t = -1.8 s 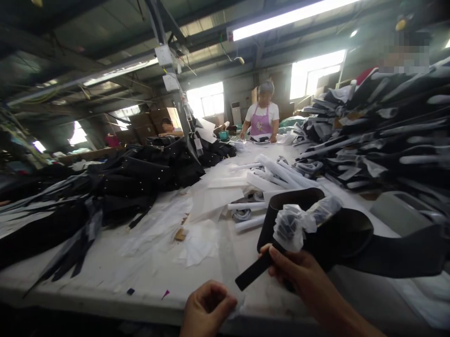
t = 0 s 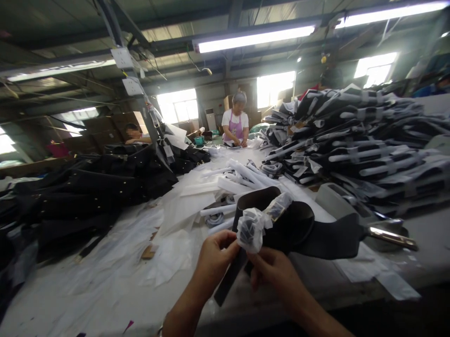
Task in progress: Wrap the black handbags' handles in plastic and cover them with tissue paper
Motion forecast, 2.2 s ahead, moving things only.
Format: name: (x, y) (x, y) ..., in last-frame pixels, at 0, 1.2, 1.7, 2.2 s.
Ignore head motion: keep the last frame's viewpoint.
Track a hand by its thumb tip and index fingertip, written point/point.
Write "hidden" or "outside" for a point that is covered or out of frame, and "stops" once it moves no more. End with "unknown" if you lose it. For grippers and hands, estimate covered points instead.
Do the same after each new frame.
black handbag: (278, 229) (270, 227) (268, 227) (266, 228)
left hand: (243, 242)/(242, 247) (232, 260)/(231, 262) (233, 258)/(235, 261) (234, 264)/(236, 263)
right hand: (246, 250)/(245, 267) (238, 249)/(241, 267) (241, 245)/(246, 269) (238, 245)/(247, 264)

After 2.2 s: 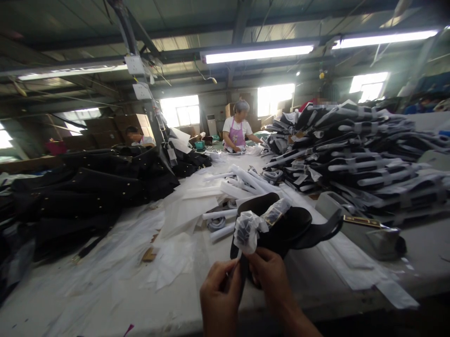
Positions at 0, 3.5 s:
clear plastic sleeve: (239, 273) (240, 260)
right hand: (243, 247)/(252, 267) (347, 267)/(345, 275)

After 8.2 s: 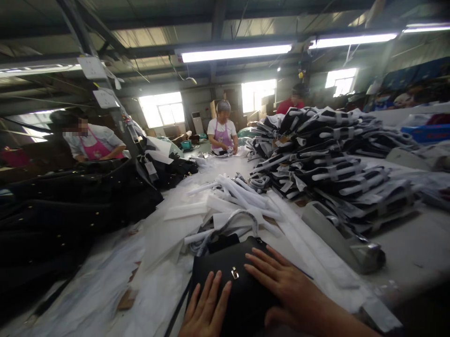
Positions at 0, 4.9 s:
right hand: (269, 322)/(246, 269) (257, 316)/(235, 305)

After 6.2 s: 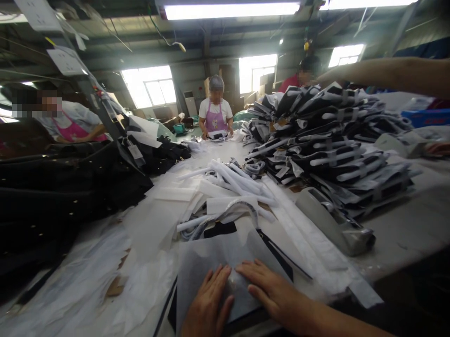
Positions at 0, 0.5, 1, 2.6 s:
left hand: (227, 297)/(230, 271) (226, 297)/(230, 279) (229, 299)/(232, 282) (227, 297)/(230, 289)
right hand: (246, 297)/(232, 276) (244, 296)/(231, 284) (244, 296)/(232, 284) (233, 282)/(234, 283)

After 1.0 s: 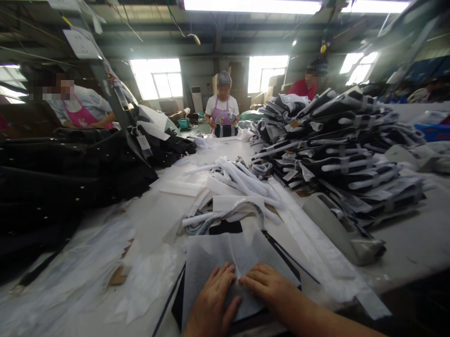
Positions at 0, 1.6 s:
right hand: (250, 296)/(238, 283) (239, 281)/(239, 282)

